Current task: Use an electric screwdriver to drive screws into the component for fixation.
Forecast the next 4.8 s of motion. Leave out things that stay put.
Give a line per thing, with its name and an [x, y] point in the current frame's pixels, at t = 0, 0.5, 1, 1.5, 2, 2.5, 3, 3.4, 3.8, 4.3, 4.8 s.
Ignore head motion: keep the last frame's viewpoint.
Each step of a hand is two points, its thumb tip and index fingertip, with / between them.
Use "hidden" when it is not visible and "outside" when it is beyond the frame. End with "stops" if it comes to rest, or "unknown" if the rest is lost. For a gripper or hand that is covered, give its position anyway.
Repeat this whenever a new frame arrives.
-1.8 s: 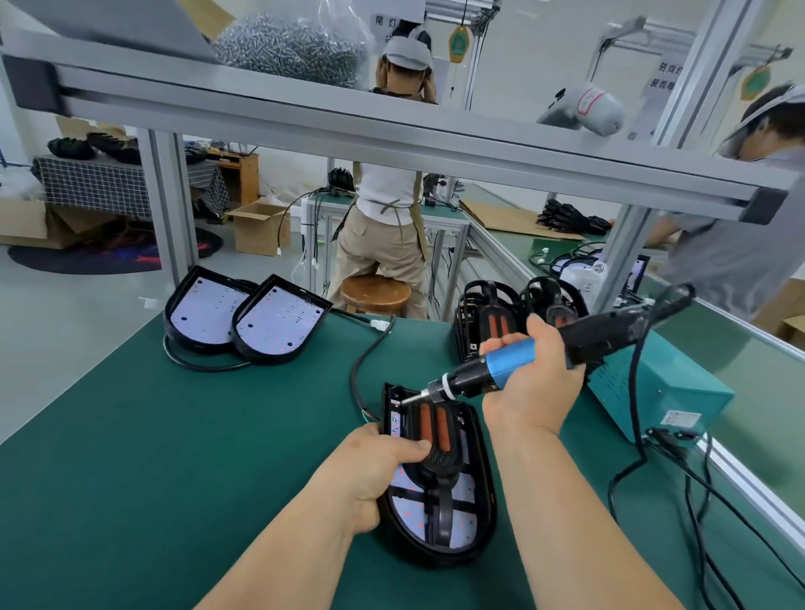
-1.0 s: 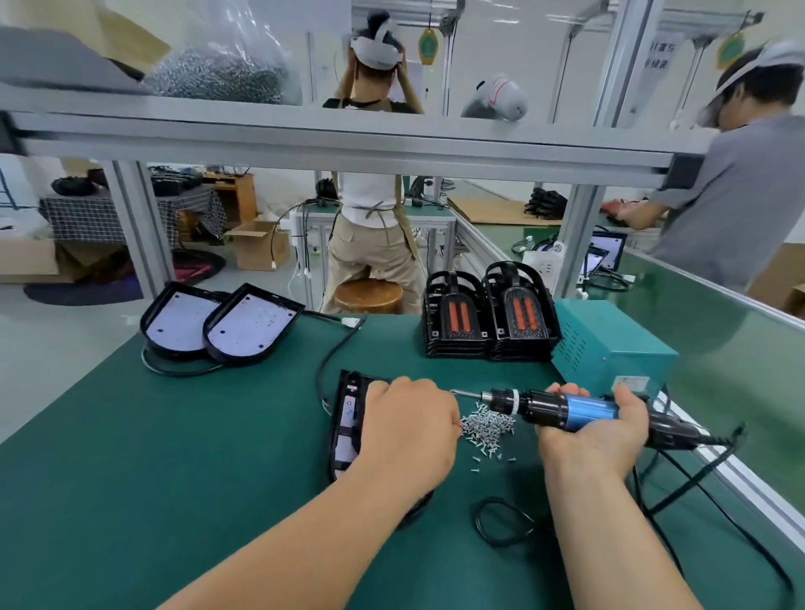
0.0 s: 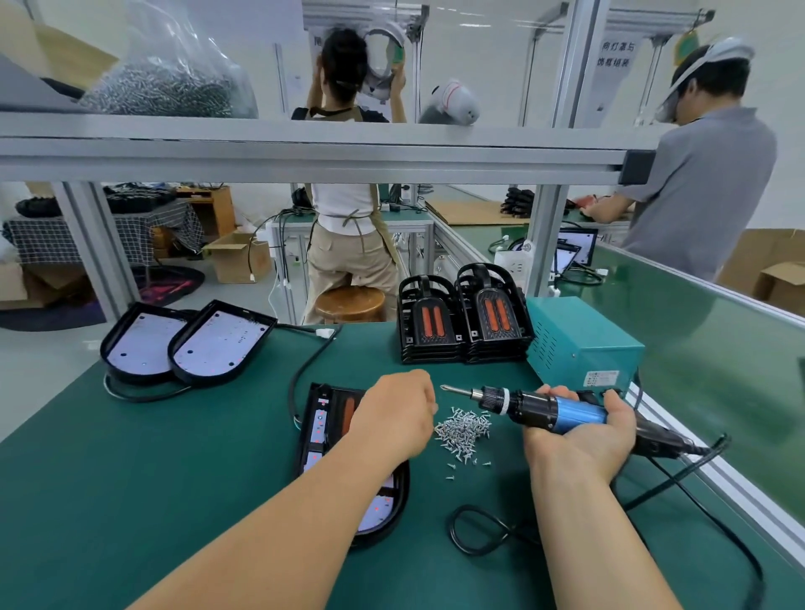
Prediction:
blue and black electric screwdriver: [581, 415] [581, 415] [581, 413] [578, 412] [580, 412] [577, 409] [570, 405] [542, 391] [522, 390] [514, 386] [489, 366]
assembled black lamp with orange strips and cable: [342, 447] [342, 447] [342, 447] [342, 447] [342, 447] [342, 447] [342, 447] [346, 415] [350, 402] [354, 401] [348, 413]
left hand: [429, 396]/[428, 403] [430, 377]/[434, 379] [428, 388]/[439, 379] [429, 389]/[439, 378] [425, 389]/[440, 375] [427, 391]/[438, 381] [348, 422]/[288, 381] [378, 456]/[309, 368] [380, 452]/[317, 360] [385, 456]/[325, 363] [382, 435]/[325, 384]
right hand: [599, 383]/[583, 396] [598, 380]/[584, 392] [598, 377]/[584, 392] [595, 375]/[581, 390] [598, 373]/[584, 393] [594, 372]/[582, 389] [585, 364]/[575, 381] [543, 351]/[540, 368] [517, 354]/[525, 359] [504, 352]/[515, 354] [469, 336]/[485, 344]

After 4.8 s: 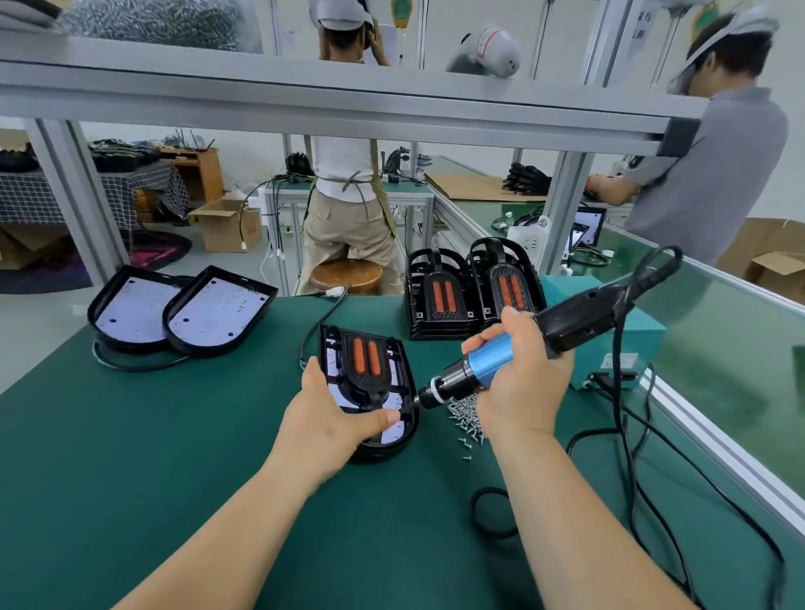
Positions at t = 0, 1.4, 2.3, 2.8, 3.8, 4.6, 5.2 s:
blue and black electric screwdriver: [518, 345] [486, 319] [487, 322] [522, 351] [590, 403] [602, 396] [597, 391]
left hand: [397, 413]/[334, 358] [392, 439]/[353, 363] [395, 436]/[340, 350] [399, 435]/[340, 355] [455, 445]/[459, 441] [439, 374]/[446, 366] [436, 385]/[457, 369]
right hand: [499, 312]/[513, 322] [463, 290]/[485, 294] [464, 291]/[485, 293] [508, 317]/[525, 325] [606, 364]/[596, 380] [623, 357]/[608, 374] [619, 351]/[605, 371]

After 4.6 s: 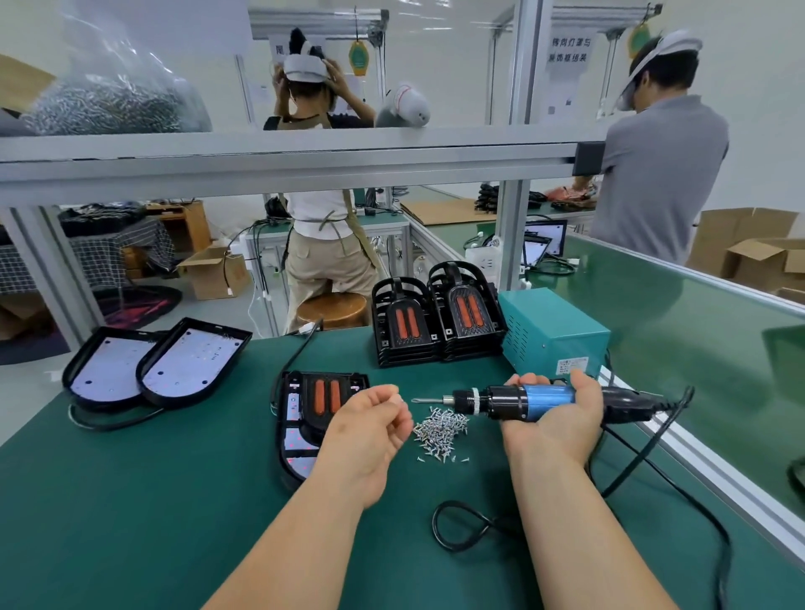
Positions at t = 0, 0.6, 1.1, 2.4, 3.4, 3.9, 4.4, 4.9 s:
blue and black electric screwdriver: [550, 402] [544, 398] [542, 397] [546, 397] [523, 391] [423, 360] [413, 365] [407, 376]
left hand: [396, 399]/[401, 391] [394, 409]/[411, 392] [389, 412]/[408, 392] [393, 407]/[410, 390] [356, 472]/[292, 394] [352, 466]/[285, 391] [353, 461]/[288, 392] [356, 464]/[310, 386]
right hand: [564, 363]/[553, 380] [559, 358]/[549, 378] [554, 356]/[546, 375] [559, 356]/[550, 375] [534, 346]/[527, 366] [411, 326]/[421, 333] [401, 332]/[413, 337] [391, 348]/[403, 346]

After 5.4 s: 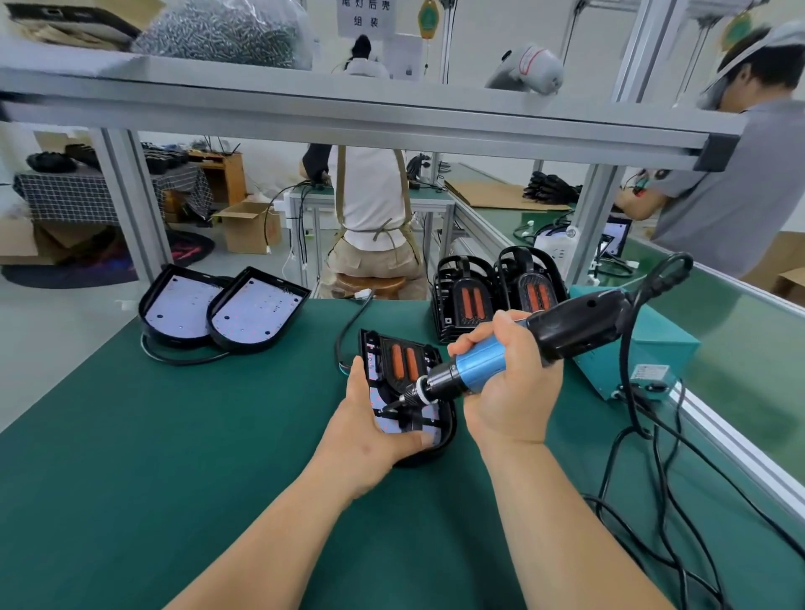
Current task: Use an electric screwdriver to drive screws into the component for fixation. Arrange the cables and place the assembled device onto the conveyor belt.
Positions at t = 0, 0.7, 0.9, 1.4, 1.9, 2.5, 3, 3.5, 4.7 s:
blue and black electric screwdriver: [503, 352] [500, 349] [498, 348] [500, 350] [523, 353] [573, 419] [567, 428] [556, 423] [575, 432]
assembled black lamp with orange strips and cable: [406, 395] [407, 392] [407, 392] [408, 393] [406, 394] [400, 395] [374, 374] [371, 370] [423, 381]
left hand: [426, 437]/[402, 368] [435, 436]/[399, 346] [437, 439]/[392, 350] [432, 441]/[402, 366] [426, 438]/[393, 362] [426, 435]/[380, 359] [409, 431]/[358, 346] [403, 428]/[348, 346] [352, 346]/[363, 339]
right hand: [492, 320]/[501, 319] [487, 316]/[497, 323] [484, 315]/[491, 326] [488, 319]/[491, 331] [522, 310]/[527, 321] [578, 357]/[563, 393] [555, 406]/[552, 408] [554, 412]/[561, 409] [465, 343]/[437, 362]

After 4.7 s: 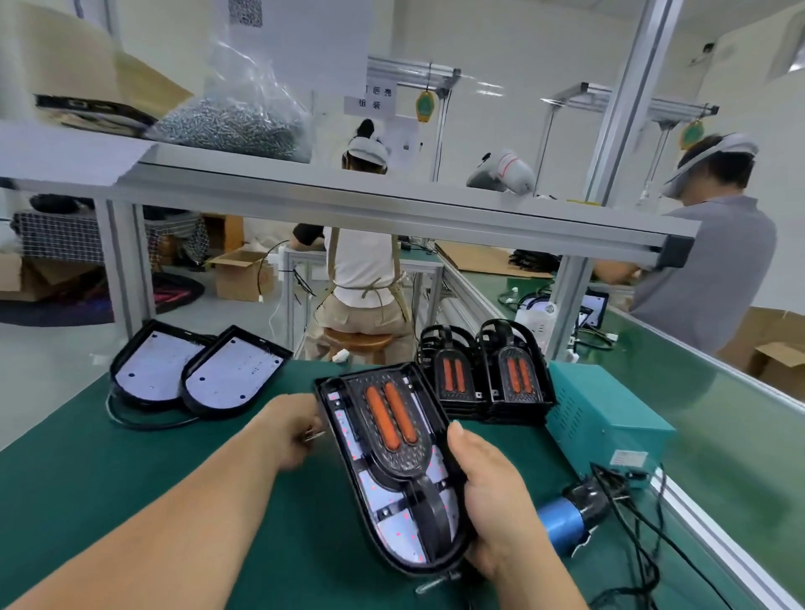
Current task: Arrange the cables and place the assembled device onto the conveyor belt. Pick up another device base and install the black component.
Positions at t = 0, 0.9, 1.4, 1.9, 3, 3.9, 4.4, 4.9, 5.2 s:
assembled black lamp with orange strips and cable: [396, 463] [267, 488] [299, 498] [308, 478] [288, 462] [790, 556] outside outside outside
left hand: [327, 418]/[339, 412] [261, 497]/[295, 486] [272, 523]/[311, 486] [288, 495]/[316, 465] [285, 465]/[300, 442] [659, 492]/[635, 467] outside outside outside
right hand: [440, 425]/[411, 443] [374, 404]/[372, 374] [372, 369]/[371, 372] [368, 345]/[365, 351] [378, 340]/[372, 360] outside outside outside outside

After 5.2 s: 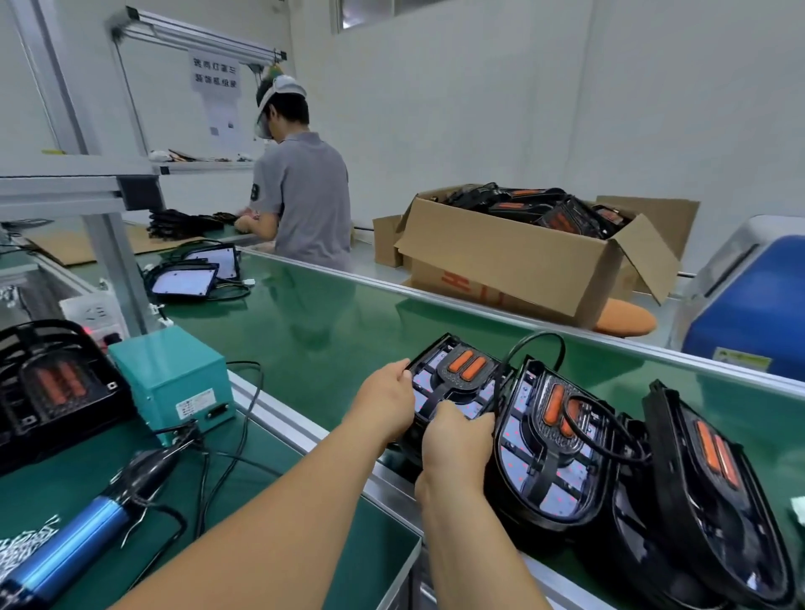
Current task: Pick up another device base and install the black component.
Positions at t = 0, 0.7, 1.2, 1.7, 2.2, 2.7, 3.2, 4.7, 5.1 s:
left hand: [402, 369]/[405, 357] [296, 337]/[295, 324] outside outside outside outside outside outside outside
right hand: [435, 406]/[464, 400] [350, 392]/[381, 367] outside outside outside outside outside outside outside

